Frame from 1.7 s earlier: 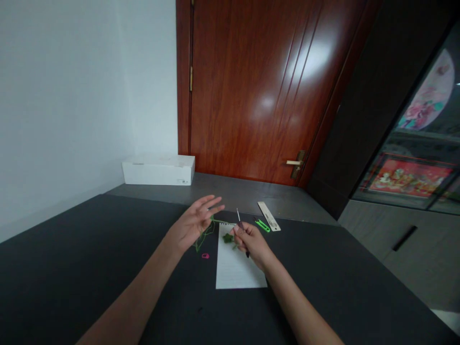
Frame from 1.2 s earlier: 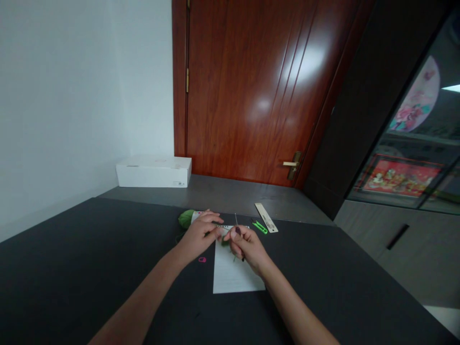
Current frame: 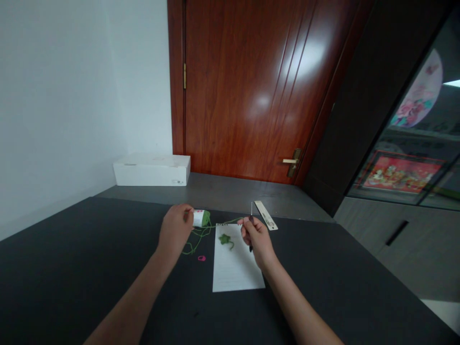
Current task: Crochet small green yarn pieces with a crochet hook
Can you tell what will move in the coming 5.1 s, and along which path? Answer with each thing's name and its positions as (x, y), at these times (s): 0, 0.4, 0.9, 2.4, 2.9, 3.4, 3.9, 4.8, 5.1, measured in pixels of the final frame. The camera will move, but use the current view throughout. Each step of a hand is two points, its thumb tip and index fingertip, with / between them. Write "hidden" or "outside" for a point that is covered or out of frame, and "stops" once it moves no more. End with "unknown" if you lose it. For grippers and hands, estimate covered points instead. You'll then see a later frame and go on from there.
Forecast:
dark-handled crochet hook: (251, 226) (237, 231) (235, 234) (237, 235) (240, 230) (251, 236) (242, 247) (257, 223) (242, 227)
green working yarn strand: (216, 226) (225, 230) (215, 224) (225, 227) (221, 223) (217, 222) (219, 222) (228, 231) (226, 227)
left hand: (199, 212)/(198, 214) (236, 248)/(233, 207) (203, 205)/(214, 211) (229, 226)/(224, 208) (221, 219)/(212, 203) (225, 223)/(217, 205) (228, 225)/(222, 207) (232, 237)/(234, 221) (233, 237)/(232, 212)
right hand: (243, 217)/(239, 223) (228, 229)/(227, 238) (227, 230)/(221, 239) (225, 228)/(226, 240) (237, 225)/(235, 221) (244, 224)/(236, 230) (230, 238)/(229, 239) (250, 221)/(244, 230) (239, 223)/(238, 231)

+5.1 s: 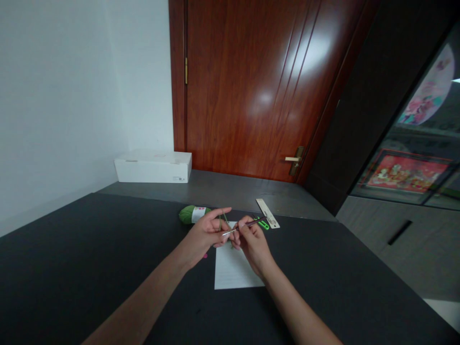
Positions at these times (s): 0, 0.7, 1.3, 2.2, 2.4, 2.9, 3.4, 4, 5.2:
dark-handled crochet hook: (244, 225) (250, 245) (259, 226) (253, 224) (251, 223) (252, 221) (254, 221) (249, 222) (241, 226)
right hand: (240, 221)/(239, 230) (234, 235)/(234, 240) (250, 225)/(247, 226) (241, 225)/(243, 224) (243, 223)/(245, 224) (245, 222)/(245, 224) (246, 222)/(246, 224) (247, 219)/(245, 222) (240, 223)/(240, 230)

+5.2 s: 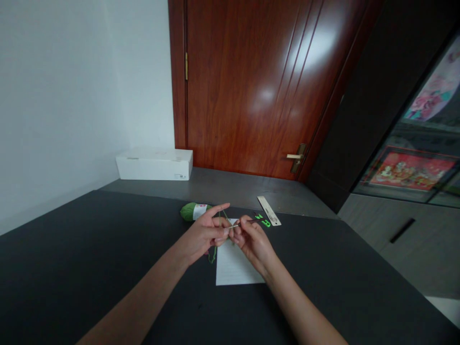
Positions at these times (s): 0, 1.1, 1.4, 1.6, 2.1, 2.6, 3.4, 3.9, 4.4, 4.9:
dark-handled crochet hook: (243, 223) (257, 230) (246, 254) (246, 252) (257, 221) (247, 224) (257, 228) (263, 222) (250, 221) (256, 218)
left hand: (232, 232)/(231, 206) (231, 234)/(234, 212) (232, 232)/(234, 214) (234, 229)/(231, 206) (233, 227)/(231, 205) (233, 229)/(230, 200) (235, 228)/(229, 197) (233, 233)/(239, 212) (232, 232)/(238, 211) (232, 230)/(235, 213)
right hand: (241, 220)/(241, 227) (241, 232)/(240, 232) (236, 236)/(232, 240) (236, 236)/(230, 238) (249, 220)/(248, 223) (241, 221)/(245, 227) (241, 225)/(243, 228) (253, 223)/(252, 223) (250, 215)/(247, 223) (249, 219)/(248, 219)

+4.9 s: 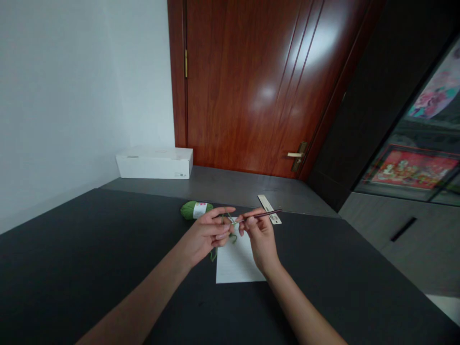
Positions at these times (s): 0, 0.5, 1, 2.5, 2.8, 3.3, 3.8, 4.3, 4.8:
dark-handled crochet hook: (256, 217) (261, 229) (245, 250) (257, 248) (262, 218) (253, 217) (256, 216) (254, 243) (251, 245)
left hand: (231, 228)/(235, 211) (233, 226)/(232, 208) (234, 226)/(229, 203) (235, 231)/(238, 209) (233, 232)/(238, 209) (235, 234)/(237, 209) (231, 228)/(234, 211) (232, 227)/(234, 212) (235, 224)/(227, 200)
right hand: (249, 217)/(248, 218) (244, 230)/(242, 230) (235, 232)/(232, 233) (240, 232)/(239, 235) (256, 217)/(253, 220) (245, 217)/(245, 220) (249, 217)/(247, 218) (237, 233)/(235, 234) (237, 233)/(234, 235)

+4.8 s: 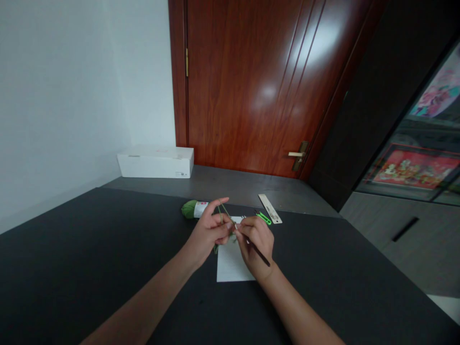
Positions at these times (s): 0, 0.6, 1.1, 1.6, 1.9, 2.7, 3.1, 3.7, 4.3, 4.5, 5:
dark-handled crochet hook: (252, 244) (247, 220) (250, 251) (258, 218) (253, 219) (258, 237) (248, 249) (247, 219) (247, 248) (258, 231) (252, 217)
left hand: (236, 223)/(228, 199) (235, 223)/(231, 201) (235, 228)/(235, 207) (234, 230)/(239, 209) (234, 228)/(236, 208) (232, 226)/(235, 211) (235, 223)/(231, 206) (236, 224)/(234, 206) (235, 224)/(236, 206) (233, 228)/(239, 212) (232, 227)/(238, 210)
right hand: (238, 232)/(234, 234) (242, 215)/(244, 224) (238, 232)/(234, 235) (259, 214)/(254, 222) (244, 218)/(246, 221) (241, 230)/(240, 232) (237, 230)/(234, 232) (245, 213)/(246, 223) (237, 229)/(234, 233) (243, 225)/(242, 228) (251, 212)/(247, 221)

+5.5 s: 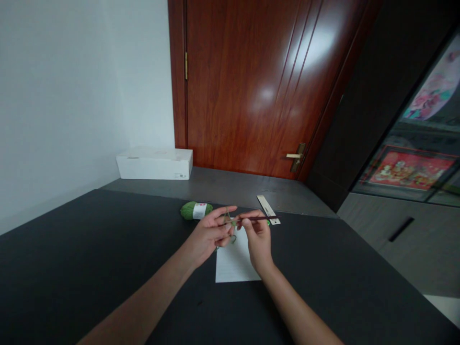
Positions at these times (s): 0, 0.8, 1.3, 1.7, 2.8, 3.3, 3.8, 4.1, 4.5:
dark-handled crochet hook: (254, 218) (245, 251) (259, 221) (248, 221) (249, 218) (254, 218) (258, 232) (243, 252) (259, 219)
right hand: (243, 218)/(244, 219) (235, 231)/(232, 232) (249, 218)/(246, 224) (243, 216)/(244, 223) (245, 215)/(244, 223) (244, 218)/(245, 219) (242, 229)/(240, 230) (234, 231)/(230, 231) (248, 218)/(246, 223)

